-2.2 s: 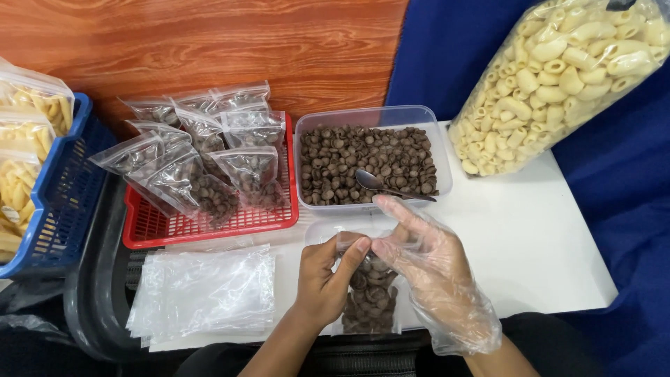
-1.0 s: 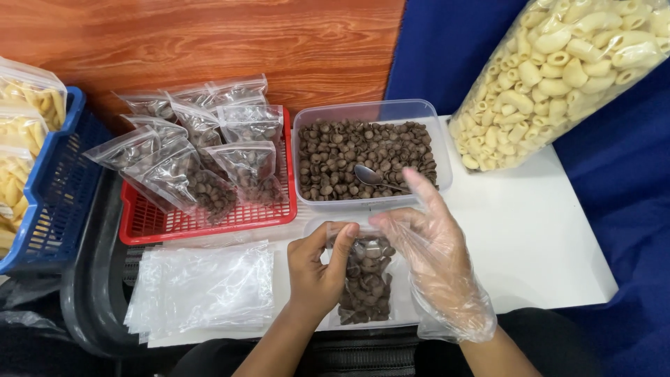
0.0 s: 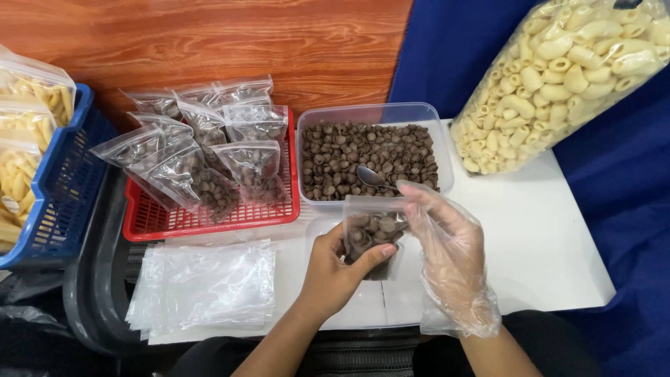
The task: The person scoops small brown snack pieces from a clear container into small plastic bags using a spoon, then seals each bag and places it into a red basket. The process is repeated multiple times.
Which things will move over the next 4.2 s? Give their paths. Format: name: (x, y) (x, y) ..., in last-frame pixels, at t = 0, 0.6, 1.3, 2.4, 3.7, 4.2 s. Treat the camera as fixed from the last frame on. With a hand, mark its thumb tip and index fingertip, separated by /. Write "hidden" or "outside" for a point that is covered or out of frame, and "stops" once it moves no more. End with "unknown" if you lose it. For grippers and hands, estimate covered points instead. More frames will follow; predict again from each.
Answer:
small zip bag filled with brown snacks: (373, 237) (361, 236) (230, 177) (203, 188) (190, 179) (192, 178)
left hand: (391, 248)/(384, 223) (350, 222)/(359, 223) (240, 196)/(223, 173) (209, 193)/(180, 181) (186, 197)/(144, 182) (181, 191)/(157, 191)
right hand: (409, 208)/(402, 191) (379, 228)/(366, 205) (373, 231)/(374, 190) (337, 270)/(331, 230) (337, 277)/(328, 238) (357, 259)/(348, 224)

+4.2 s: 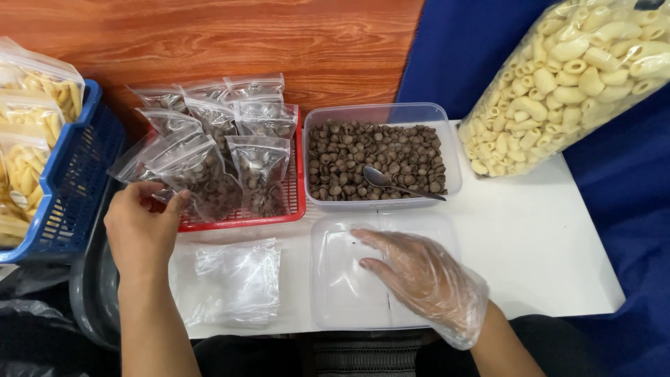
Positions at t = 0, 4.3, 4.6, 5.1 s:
small clear zip bag: hidden (404, 258) (409, 249) (394, 233)
left hand: (185, 193)/(161, 192) (404, 346)/(393, 323) (442, 293)/(409, 191) (420, 269)/(390, 190)
right hand: (362, 264)/(353, 229) (415, 213)/(437, 235) (414, 204)/(434, 226) (404, 226)/(390, 181)

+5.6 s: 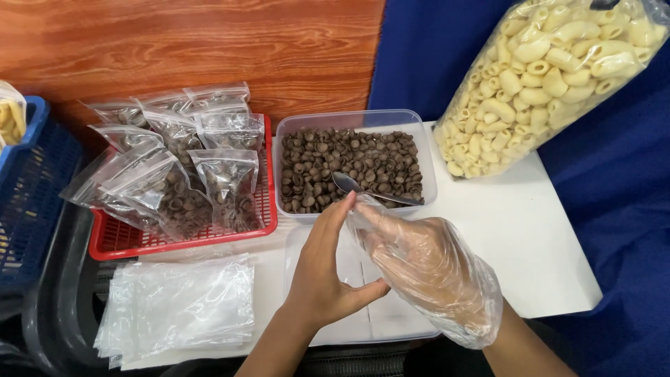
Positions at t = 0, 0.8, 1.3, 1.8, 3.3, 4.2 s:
small clear zip bag: (361, 243) (354, 249) (361, 256) (353, 252) (336, 219) (341, 219)
metal spoon: (364, 192) (364, 192) (363, 192) (363, 180) (392, 170) (376, 193)
left hand: (393, 275)/(354, 195) (377, 259)/(343, 211) (393, 277)/(358, 219) (385, 269)/(345, 213) (360, 234)/(315, 189) (367, 231)/(322, 186)
right hand: (373, 244)/(360, 200) (387, 220)/(366, 201) (406, 212)/(409, 205) (386, 182)/(396, 191) (438, 150)/(419, 159) (415, 170)/(392, 186)

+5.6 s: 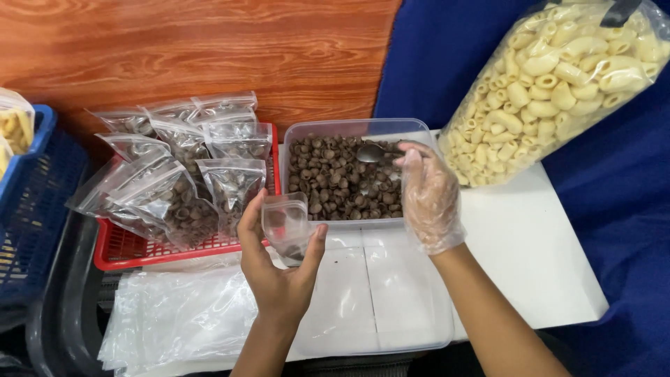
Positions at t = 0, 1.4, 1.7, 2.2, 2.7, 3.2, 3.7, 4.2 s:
small clear zip bag: (286, 228) (337, 224) (337, 221) (341, 225) (338, 232) (305, 224) (300, 221) (311, 224)
metal spoon: (389, 154) (394, 171) (393, 174) (379, 189) (353, 239) (371, 172) (377, 185) (370, 187)
left hand: (322, 229)/(262, 195) (361, 233)/(318, 193) (362, 230)/(316, 190) (367, 234)/(322, 192) (368, 242)/(325, 198) (339, 224)/(290, 190) (334, 222)/(281, 189) (342, 224)/(290, 188)
right hand: (414, 153)/(401, 147) (435, 145)/(421, 153) (437, 142)/(420, 153) (417, 156)/(393, 175) (369, 227)/(343, 232) (392, 168)/(383, 167) (401, 164)/(387, 174) (401, 163)/(384, 170)

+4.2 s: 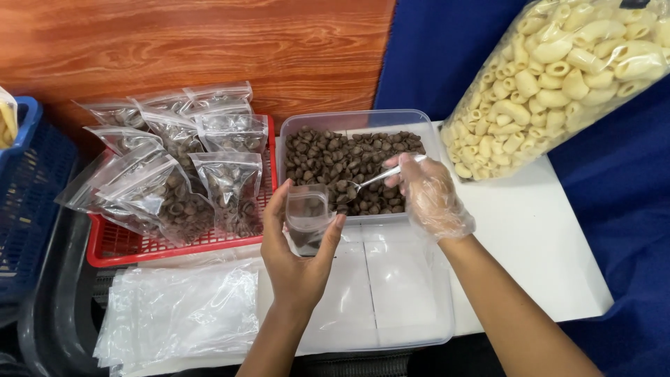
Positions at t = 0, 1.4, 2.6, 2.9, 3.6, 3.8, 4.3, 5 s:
small clear zip bag: (309, 219) (337, 227) (310, 217) (292, 214) (295, 215) (303, 216) (308, 217) (335, 219)
metal spoon: (371, 180) (351, 219) (399, 158) (356, 168) (354, 172) (353, 179) (361, 184) (398, 165)
left hand: (341, 220)/(288, 182) (366, 234)/(328, 191) (340, 220)/(297, 176) (323, 214)/(276, 172) (326, 218)/(279, 176) (332, 220)/(286, 176) (337, 220)/(290, 177) (362, 226)/(320, 186)
right hand: (403, 155)/(385, 162) (375, 199)/(356, 208) (476, 150)/(435, 153) (384, 162)/(369, 167) (389, 151)/(370, 156) (387, 165)/(366, 168) (387, 162)/(372, 168) (446, 137)/(430, 145)

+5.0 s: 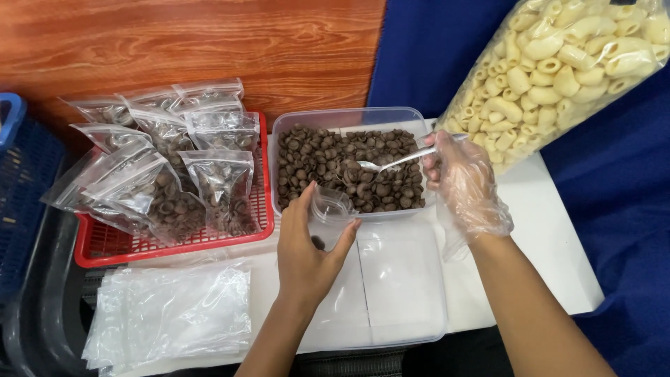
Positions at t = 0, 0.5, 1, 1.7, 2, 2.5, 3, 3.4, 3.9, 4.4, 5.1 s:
small clear zip bag: (329, 218) (333, 219) (280, 212) (242, 218) (253, 220) (264, 220) (278, 229) (277, 229) (290, 228) (297, 225) (305, 228)
metal spoon: (393, 163) (368, 188) (377, 159) (354, 167) (354, 167) (354, 167) (354, 167) (354, 167) (354, 167) (352, 156) (367, 150)
left hand: (356, 224)/(313, 184) (360, 225)/(316, 185) (312, 213)/(278, 172) (273, 216)/(233, 177) (286, 219)/(242, 177) (294, 223)/(253, 179) (309, 230)/(273, 188) (309, 231)/(271, 188) (323, 235)/(284, 187) (330, 235)/(294, 187) (336, 236)/(302, 188)
right hand: (440, 135)/(424, 144) (404, 152)/(384, 179) (400, 168)/(388, 161) (293, 261)/(289, 254) (265, 236)/(253, 217) (312, 241)/(314, 240) (440, 267)/(432, 273) (416, 271)/(426, 273) (392, 214)/(391, 215) (364, 168)/(354, 161) (384, 151)/(385, 160)

